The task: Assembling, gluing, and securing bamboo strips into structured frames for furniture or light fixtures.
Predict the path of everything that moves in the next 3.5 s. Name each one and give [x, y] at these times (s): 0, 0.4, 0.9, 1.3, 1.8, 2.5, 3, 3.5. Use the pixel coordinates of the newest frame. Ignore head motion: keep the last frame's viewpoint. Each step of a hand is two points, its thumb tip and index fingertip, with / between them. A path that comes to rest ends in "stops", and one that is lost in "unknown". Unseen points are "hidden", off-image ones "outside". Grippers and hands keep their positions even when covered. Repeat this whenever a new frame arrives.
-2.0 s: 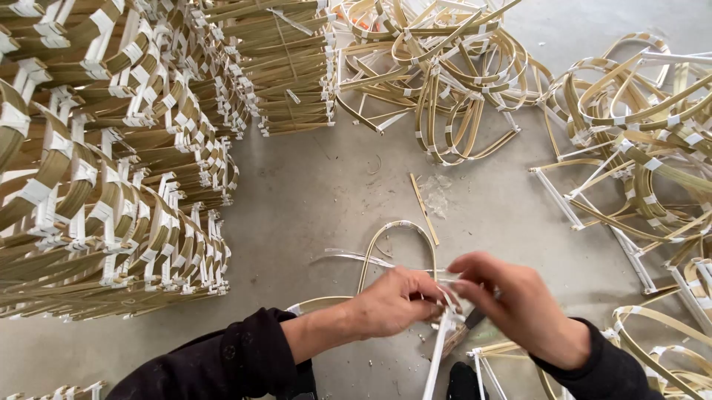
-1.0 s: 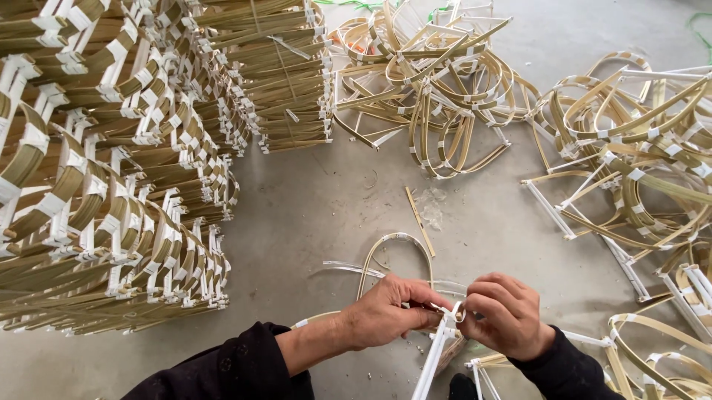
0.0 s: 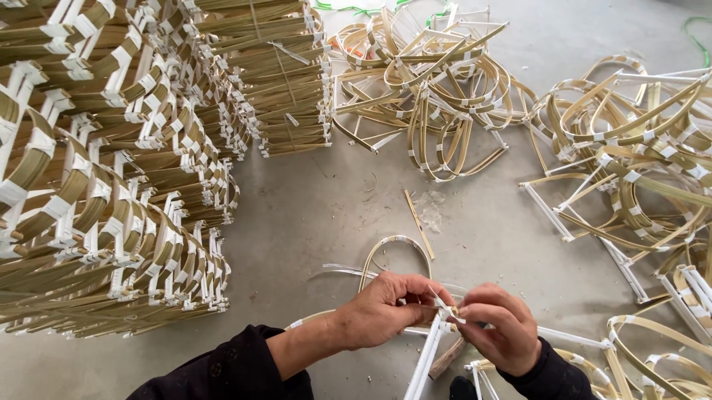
arched bamboo frame with white crossbars: [428, 356] [432, 359] [433, 361] [428, 360] [423, 361] [429, 367] [420, 373] [427, 378]
left hand: [434, 315]/[453, 309] [436, 321]/[446, 318] [435, 319]/[442, 320] [430, 313]/[451, 311] [426, 316]/[445, 318] [426, 331]/[441, 340] [424, 334]/[427, 353] [420, 338]/[444, 344]
right hand: [454, 322]/[463, 309] [460, 310]/[466, 302] [468, 304]/[474, 298] [452, 319]/[464, 314] [463, 313]/[456, 286] [438, 279]/[435, 277] [439, 331]/[441, 326] [447, 298]/[455, 307]

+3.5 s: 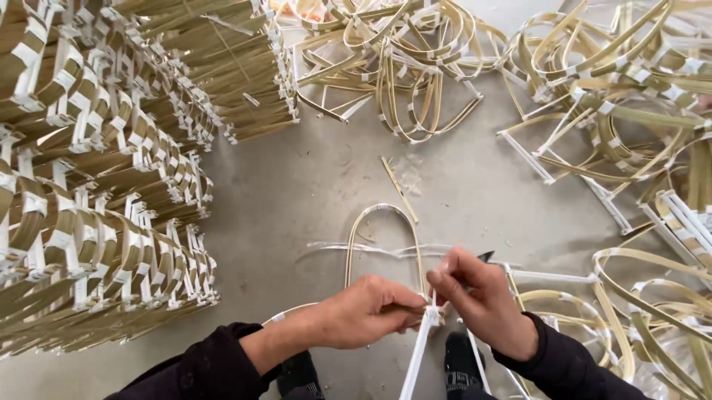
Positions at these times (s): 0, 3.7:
arched bamboo frame with white crossbars: [417, 356] [470, 294]
left hand: [407, 317]/[432, 321] [484, 338]/[489, 317]
right hand: [435, 274]/[444, 282] outside/[600, 375]

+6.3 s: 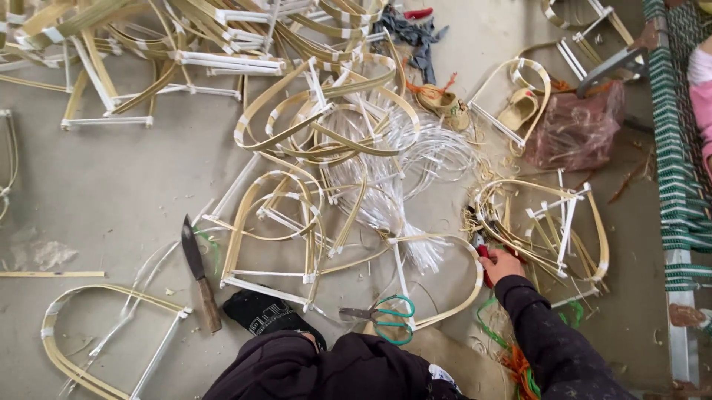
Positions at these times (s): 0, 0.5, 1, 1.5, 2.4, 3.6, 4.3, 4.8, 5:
red-handled pruning shears: [481, 242] [476, 242] [485, 204] [416, 181] [79, 361] [170, 340] [159, 343] [168, 340] [169, 337]
right hand: [480, 258]/[489, 254] [472, 251]/[481, 247] [498, 215]/[495, 215] [405, 208]/[376, 165] [137, 363]/[47, 336] [194, 346]/[175, 321] [192, 347]/[156, 317] [187, 345]/[175, 322] [195, 339]/[183, 326]

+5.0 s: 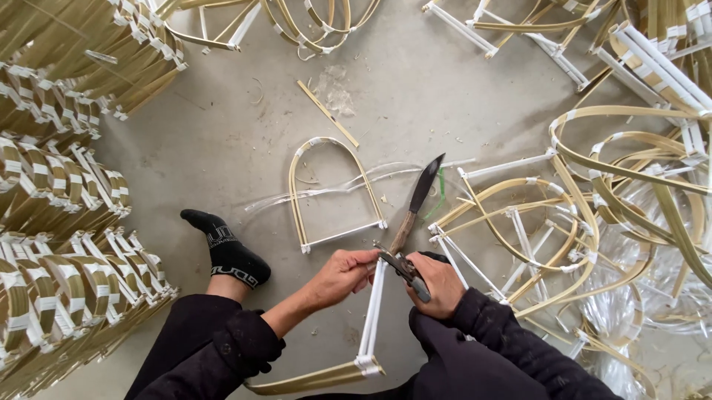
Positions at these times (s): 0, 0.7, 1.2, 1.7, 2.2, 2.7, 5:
arched bamboo frame with white crossbars: [354, 339] [327, 273] [249, 237] [187, 75] outside [355, 18] hidden
red-handled pruning shears: [405, 272] outside hidden hidden hidden hidden hidden
left hand: [374, 265]/[391, 258] [283, 218]/[293, 184] [236, 220]/[244, 177] [280, 147]/[301, 105] [387, 92]/[418, 71] [407, 62]/[423, 38] unknown
right hand: [409, 285]/[408, 267] [692, 318]/[708, 329] [689, 338]/outside [663, 25]/[666, 7] outside outside outside

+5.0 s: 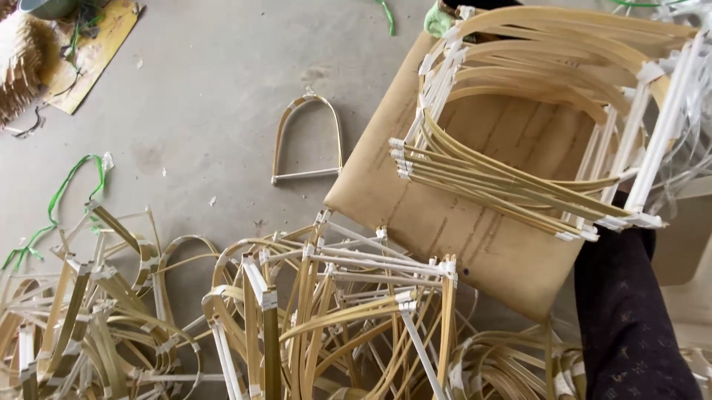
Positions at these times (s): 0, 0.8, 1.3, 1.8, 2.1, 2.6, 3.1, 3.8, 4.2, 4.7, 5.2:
small white glue bottle with red nozzle: hidden hidden hidden [620, 306] outside hidden hidden hidden hidden hidden hidden
right hand: [575, 195]/[577, 178] [613, 195]/[624, 178] [602, 198]/[617, 183] [676, 324]/[708, 338] unknown

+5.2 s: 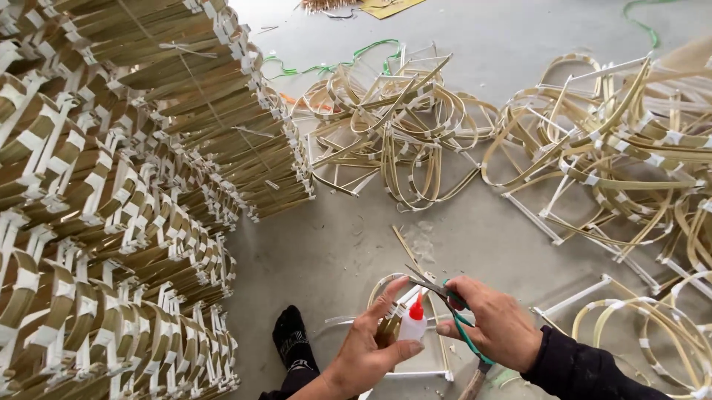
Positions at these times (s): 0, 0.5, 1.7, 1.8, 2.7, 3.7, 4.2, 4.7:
arched bamboo frame with white crossbars: [393, 317] [395, 319] [384, 310] [386, 313] [389, 346] [378, 363] [376, 370] [375, 371]
green-handled scissors: [451, 306] [451, 304] hidden hidden outside stops
small white glue bottle with red nozzle: [413, 324] [415, 327] [404, 310] [406, 311] [483, 304] [496, 324] [491, 327] [488, 329]
left hand: [419, 349]/[406, 281] [422, 351]/[406, 282] [412, 328]/[380, 262] [415, 330]/[376, 263] [401, 322]/[405, 299] [410, 339]/[409, 306] [411, 340]/[409, 309] [410, 342]/[408, 312]
right hand: [439, 327]/[449, 296] [439, 333]/[449, 282] unknown

